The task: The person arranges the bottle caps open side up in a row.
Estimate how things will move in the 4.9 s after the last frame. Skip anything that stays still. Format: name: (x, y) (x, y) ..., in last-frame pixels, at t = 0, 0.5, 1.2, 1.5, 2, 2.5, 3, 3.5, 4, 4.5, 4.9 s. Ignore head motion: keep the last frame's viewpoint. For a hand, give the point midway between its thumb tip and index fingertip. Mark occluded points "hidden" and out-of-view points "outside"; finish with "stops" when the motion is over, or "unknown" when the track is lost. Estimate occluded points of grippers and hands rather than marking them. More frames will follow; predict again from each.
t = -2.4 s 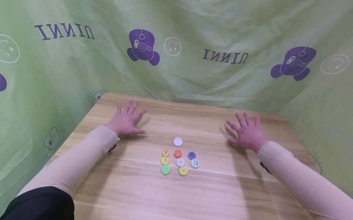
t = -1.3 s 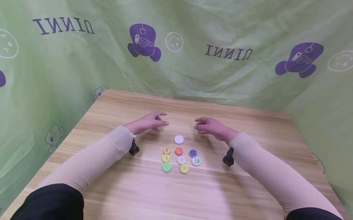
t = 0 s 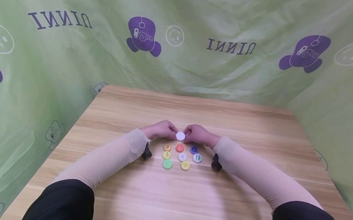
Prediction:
plain white bottle cap: (180, 136) (181, 134) (178, 123) (174, 116) (170, 111) (169, 110) (164, 114) stops
left hand: (177, 138) (177, 133) (175, 123) (174, 117) (166, 111) (165, 109) (161, 112) (160, 114) (163, 132) (164, 145) (164, 147)
right hand: (184, 139) (183, 138) (181, 126) (178, 119) (173, 110) (172, 109) (168, 114) (167, 116) (168, 137) (171, 147) (168, 147)

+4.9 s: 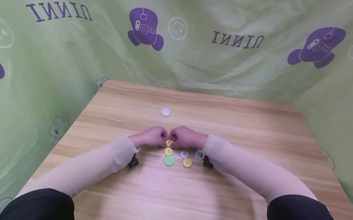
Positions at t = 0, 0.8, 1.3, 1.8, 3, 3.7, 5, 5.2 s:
orange-yellow bottle cap with red print: (169, 143) (168, 137) (172, 122) (173, 114) (178, 115) (174, 114) stops
left hand: (166, 145) (168, 141) (169, 123) (171, 112) (176, 110) (168, 104) (179, 145) (179, 147)
right hand: (170, 145) (170, 141) (174, 123) (177, 114) (180, 115) (177, 114) (186, 144) (186, 146)

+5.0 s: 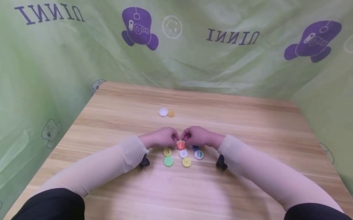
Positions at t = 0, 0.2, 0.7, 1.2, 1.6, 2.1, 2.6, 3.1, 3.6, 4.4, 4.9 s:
red bottle cap: (181, 145) (181, 145) (179, 140) (179, 137) (179, 124) (178, 120) (179, 111) (181, 110) (179, 115) stops
left hand: (177, 145) (177, 147) (177, 142) (177, 138) (178, 127) (176, 121) (176, 108) (178, 106) (179, 109) (172, 108) (184, 126)
right hand: (184, 144) (184, 146) (182, 143) (181, 140) (182, 128) (181, 121) (182, 110) (184, 110) (183, 115) (181, 115) (186, 124)

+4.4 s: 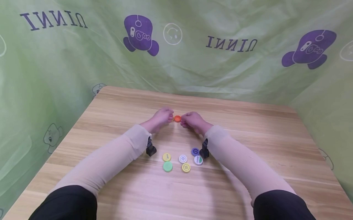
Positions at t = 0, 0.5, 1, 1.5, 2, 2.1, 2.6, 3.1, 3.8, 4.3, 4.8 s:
blue bottle cap: (195, 152) (195, 152) (195, 152) (196, 152) (195, 151) (195, 150) (194, 149) (194, 129) (189, 119) stops
left hand: (172, 112) (183, 130) (193, 146) (193, 151) (192, 153) (193, 153) (192, 152) (193, 130) (186, 115) stops
right hand: (181, 119) (186, 128) (199, 144) (200, 151) (199, 153) (199, 153) (198, 152) (196, 131) (193, 117) stops

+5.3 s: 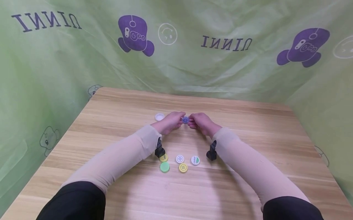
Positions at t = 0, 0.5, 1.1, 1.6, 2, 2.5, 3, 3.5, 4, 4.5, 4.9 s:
yellow bottle cap: (164, 158) (164, 158) (164, 158) (164, 158) (164, 158) (165, 157) (163, 149) (166, 136) (175, 125) (179, 118) (183, 118)
left hand: (185, 115) (183, 117) (173, 117) (169, 132) (163, 146) (160, 155) (158, 147) (163, 138) (172, 125) (176, 116) (179, 114)
right hand: (189, 118) (187, 118) (186, 117) (179, 134) (168, 150) (168, 158) (165, 150) (168, 137) (177, 125) (183, 118) (188, 114)

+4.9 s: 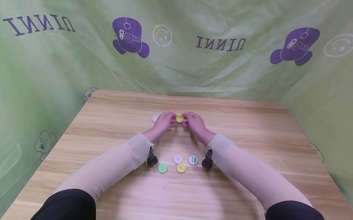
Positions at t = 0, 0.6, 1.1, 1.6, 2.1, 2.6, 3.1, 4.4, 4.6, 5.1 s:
yellow bottle cap: (180, 118) (184, 118) (186, 120) stops
white bottle cap with ring print: (178, 159) (178, 159) (178, 159) (178, 159) (178, 159) (178, 159) (178, 159) (178, 155) (178, 152) (177, 138)
left hand: (175, 115) (180, 113) (183, 112) (185, 112) (180, 112) (179, 121) (180, 138) (175, 154) (175, 152) (176, 140)
right hand: (184, 115) (188, 114) (189, 115) (191, 116) (190, 117) (187, 121) (181, 143) (181, 158) (179, 155) (180, 141)

